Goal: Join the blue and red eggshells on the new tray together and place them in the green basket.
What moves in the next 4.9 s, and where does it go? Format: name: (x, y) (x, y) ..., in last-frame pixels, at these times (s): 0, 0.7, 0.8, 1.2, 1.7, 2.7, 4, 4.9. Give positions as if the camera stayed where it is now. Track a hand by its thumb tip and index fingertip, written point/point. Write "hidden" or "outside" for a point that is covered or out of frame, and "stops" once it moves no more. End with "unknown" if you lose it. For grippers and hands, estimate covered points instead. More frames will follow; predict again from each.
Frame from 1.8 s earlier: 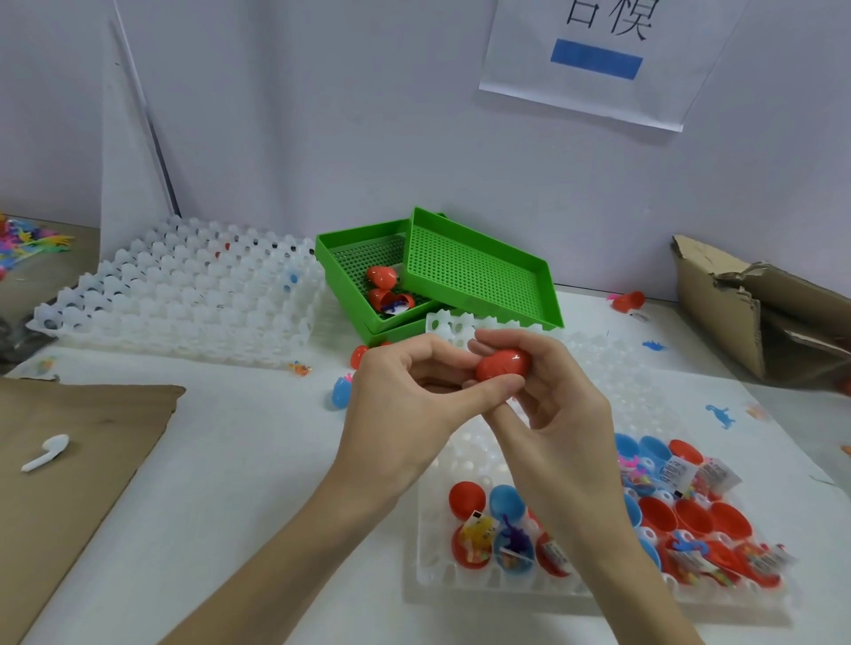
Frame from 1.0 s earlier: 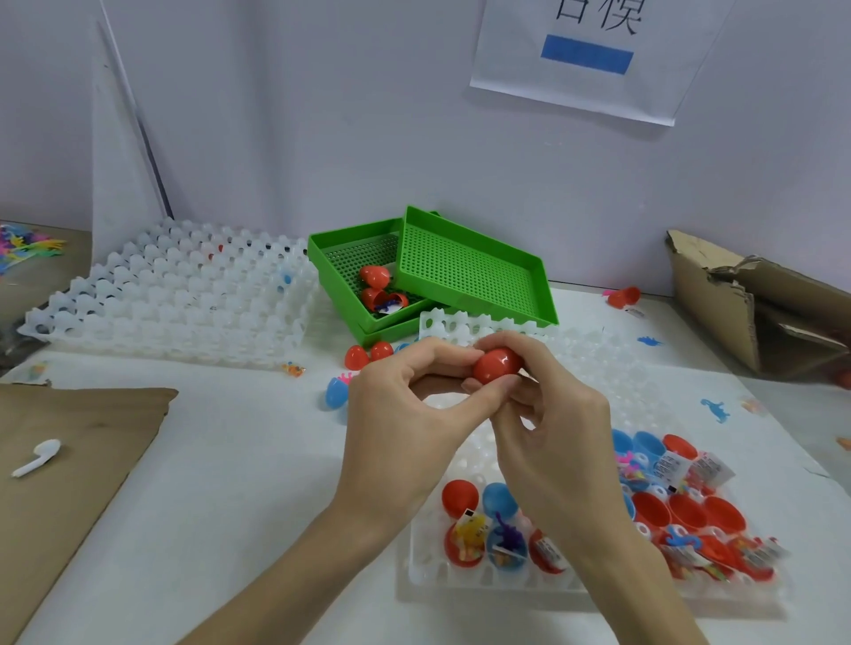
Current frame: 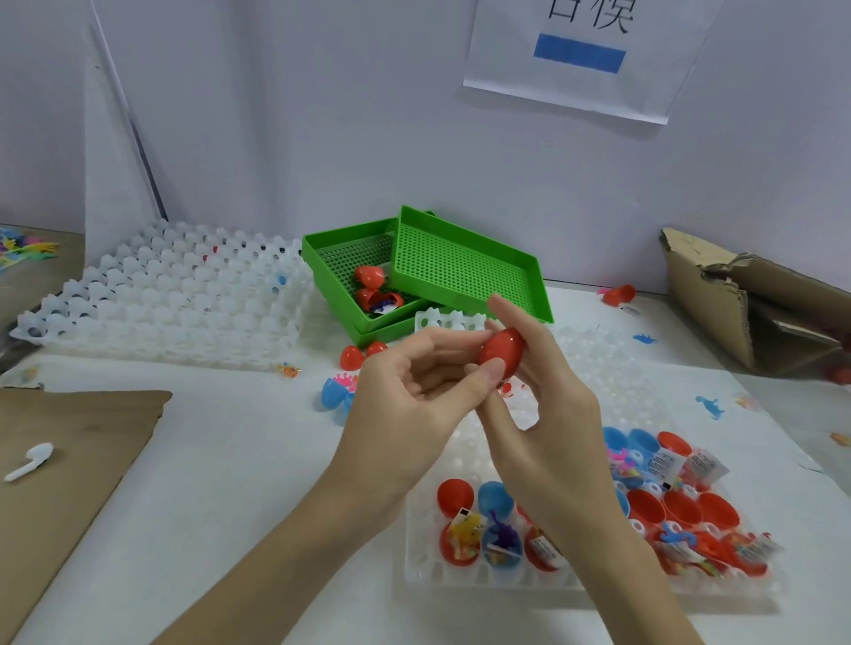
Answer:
red plastic egg: (501, 352) (499, 354) (498, 354) (489, 354) (486, 362) (470, 355) (470, 363) (481, 359)
left hand: (497, 369)/(493, 338) (505, 381)/(486, 361) (501, 378)/(485, 361) (470, 337)/(493, 346) (471, 353)/(491, 364) (453, 326)/(498, 358) (454, 326)/(488, 385) (461, 335)/(501, 395)
right hand: (475, 381)/(494, 303) (488, 381)/(482, 340) (485, 380)/(480, 339) (469, 376)/(481, 326) (465, 386)/(486, 325) (451, 390)/(489, 305) (462, 383)/(467, 341) (457, 383)/(481, 331)

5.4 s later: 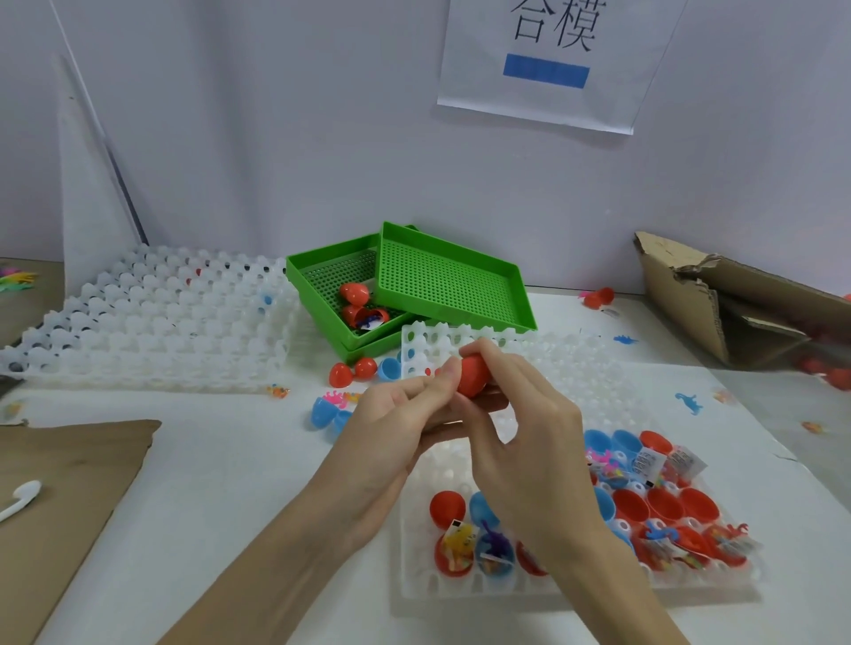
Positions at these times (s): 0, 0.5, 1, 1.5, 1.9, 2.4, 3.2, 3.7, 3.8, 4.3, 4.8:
red plastic egg: (472, 375) (463, 373) (460, 372) (654, 229) hidden hidden hidden hidden hidden hidden hidden
red plastic egg: hidden (579, 454) (579, 454) (579, 454) (579, 454) (579, 454) (556, 407) (490, 388) (488, 387) (462, 376) (458, 371)
left hand: (456, 361)/(486, 410) (452, 358)/(481, 377) (441, 347)/(490, 378) (394, 329)/(453, 395) (396, 331)/(447, 403) (429, 349)/(453, 395) (530, 462)/(523, 394) (491, 421)/(486, 403) (485, 415)/(483, 396) (464, 387)/(477, 362) (447, 371)/(467, 354)
right hand: (458, 395)/(463, 351) (448, 400)/(468, 328) (453, 398)/(462, 349) (647, 231)/(643, 229) (646, 252)/(635, 249) (546, 356)/(525, 359) (559, 383)/(565, 390) (516, 359)/(511, 366) (505, 370)/(499, 354) (470, 369)/(470, 359) (473, 363)/(468, 353)

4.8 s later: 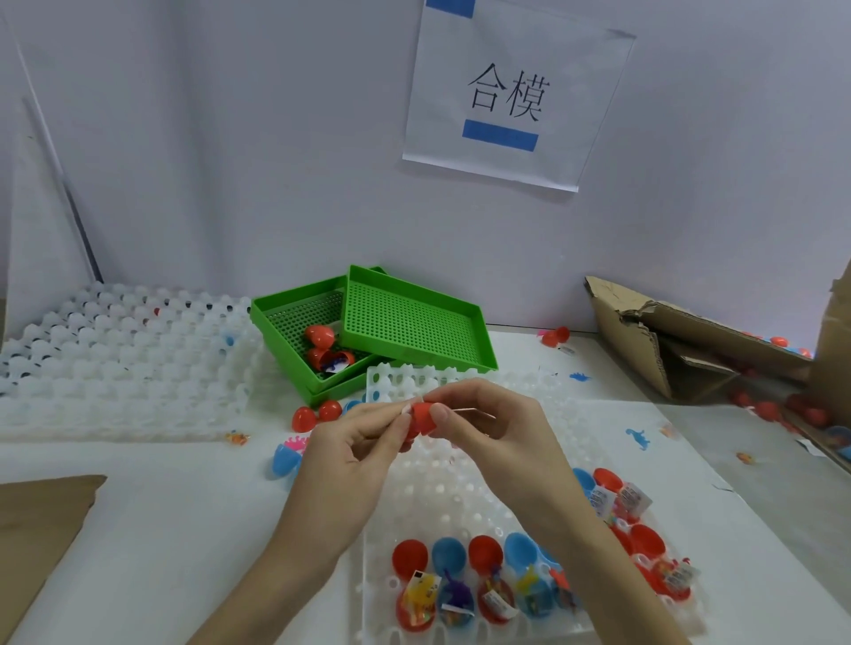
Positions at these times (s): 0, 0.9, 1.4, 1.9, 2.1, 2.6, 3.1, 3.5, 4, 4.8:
left hand: (409, 418)/(429, 401) (428, 428)/(418, 393) (426, 431)/(413, 393) (423, 434)/(412, 384) (415, 440)/(411, 387) (411, 438)/(407, 393) (403, 397)/(416, 387) (411, 413)/(421, 400) (400, 393)/(433, 412) (407, 393)/(437, 420)
right hand: (434, 410)/(429, 400) (437, 402)/(427, 395) (441, 399)/(426, 391) (442, 408)/(419, 386) (402, 429)/(408, 394) (410, 429)/(408, 406) (404, 421)/(423, 353) (411, 427)/(411, 385) (396, 433)/(423, 362) (408, 435)/(412, 381)

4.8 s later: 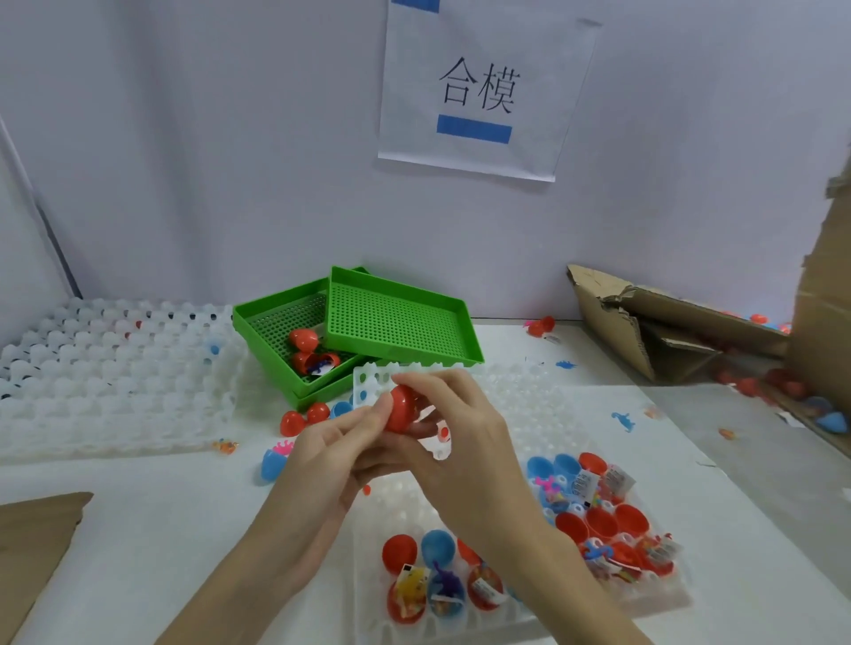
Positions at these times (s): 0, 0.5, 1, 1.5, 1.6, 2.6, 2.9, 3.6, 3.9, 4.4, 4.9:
red plastic egg: (400, 408) (604, 262) hidden hidden hidden hidden hidden hidden hidden hidden hidden
blue plastic egg: (547, 483) (547, 483) (547, 483) (548, 475) (533, 453) (418, 425) (408, 424) (415, 424) (414, 421) (401, 420) (407, 421)
left hand: (389, 390)/(422, 415) (336, 377)/(387, 426) (342, 379)/(387, 420) (366, 392)/(396, 425) (398, 416)/(404, 421) (421, 441)/(420, 424) (412, 436)/(409, 418) (422, 438)/(420, 411) (409, 433)/(413, 413) (406, 424)/(395, 404) (421, 428)/(410, 409)
right hand: (394, 431)/(394, 378) (598, 263)/(581, 259) (525, 360)/(515, 362) (531, 447)/(534, 446) (523, 424)/(530, 424) (435, 400)/(429, 400) (426, 403)/(421, 399) (433, 393)/(427, 396) (433, 392)/(427, 394) (421, 399)/(416, 398) (432, 388)/(421, 395)

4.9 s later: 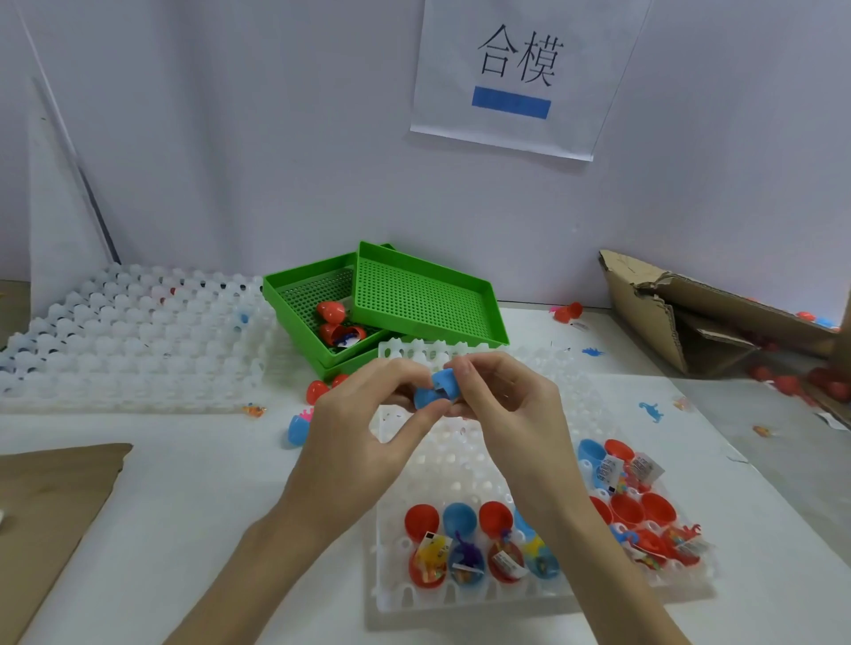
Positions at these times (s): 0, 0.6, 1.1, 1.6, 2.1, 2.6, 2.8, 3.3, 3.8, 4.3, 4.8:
blue plastic egg: (437, 390) (438, 384) (435, 382) (431, 386) (426, 381) (423, 378) (429, 381) (438, 395) (429, 381) (430, 391) (423, 382)
left hand: (447, 401)/(436, 382) (447, 406)/(423, 359) (440, 402)/(430, 360) (441, 409)/(426, 367) (422, 407)/(418, 361) (415, 404)/(409, 356) (416, 407)/(412, 362) (420, 417)/(421, 374) (444, 394)/(444, 345) (435, 396)/(442, 360) (434, 387)/(444, 352)
right hand: (459, 363)/(447, 370) (456, 364)/(453, 366) (452, 369)/(452, 369) (449, 373)/(444, 368) (412, 398)/(432, 365) (412, 401)/(430, 362) (408, 400)/(431, 356) (425, 404)/(433, 419) (437, 393)/(399, 355) (439, 382)/(389, 371) (432, 374)/(392, 363)

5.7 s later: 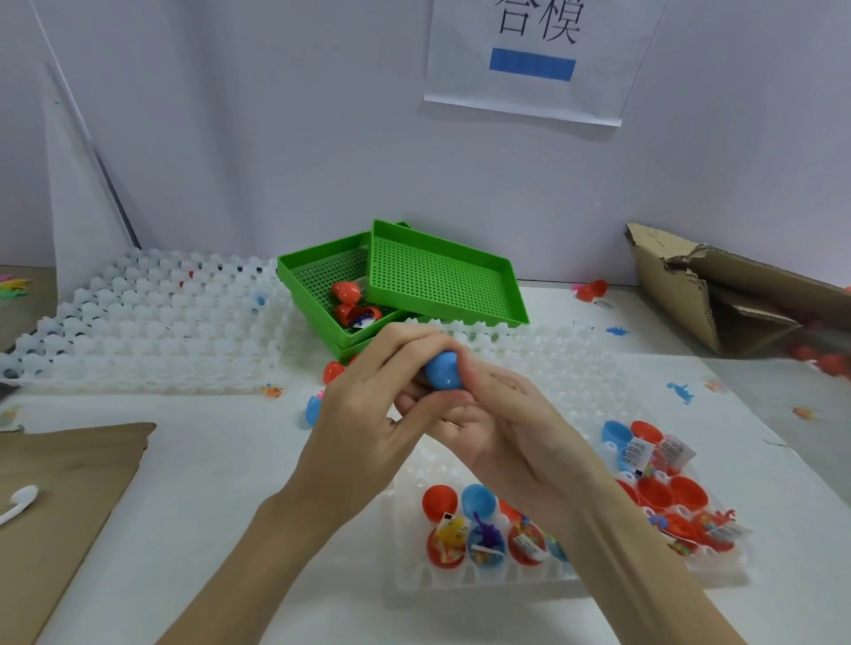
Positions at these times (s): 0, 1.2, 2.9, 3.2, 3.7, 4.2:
blue plastic egg: (444, 371) (465, 364) (716, 229) hidden hidden hidden
blue plastic egg: (622, 446) (622, 446) (622, 446) (622, 446) (628, 439) (491, 424)
left hand: (456, 380)/(455, 341) (451, 348)/(442, 342) (403, 343)/(428, 384) (407, 345)/(431, 385) (421, 356)/(437, 394) (509, 462)/(492, 429)
right hand: (453, 354)/(399, 361) (429, 383)/(459, 340) (626, 242)/(614, 242) (571, 335)/(561, 338) (609, 410)/(606, 407) (498, 396)/(503, 402)

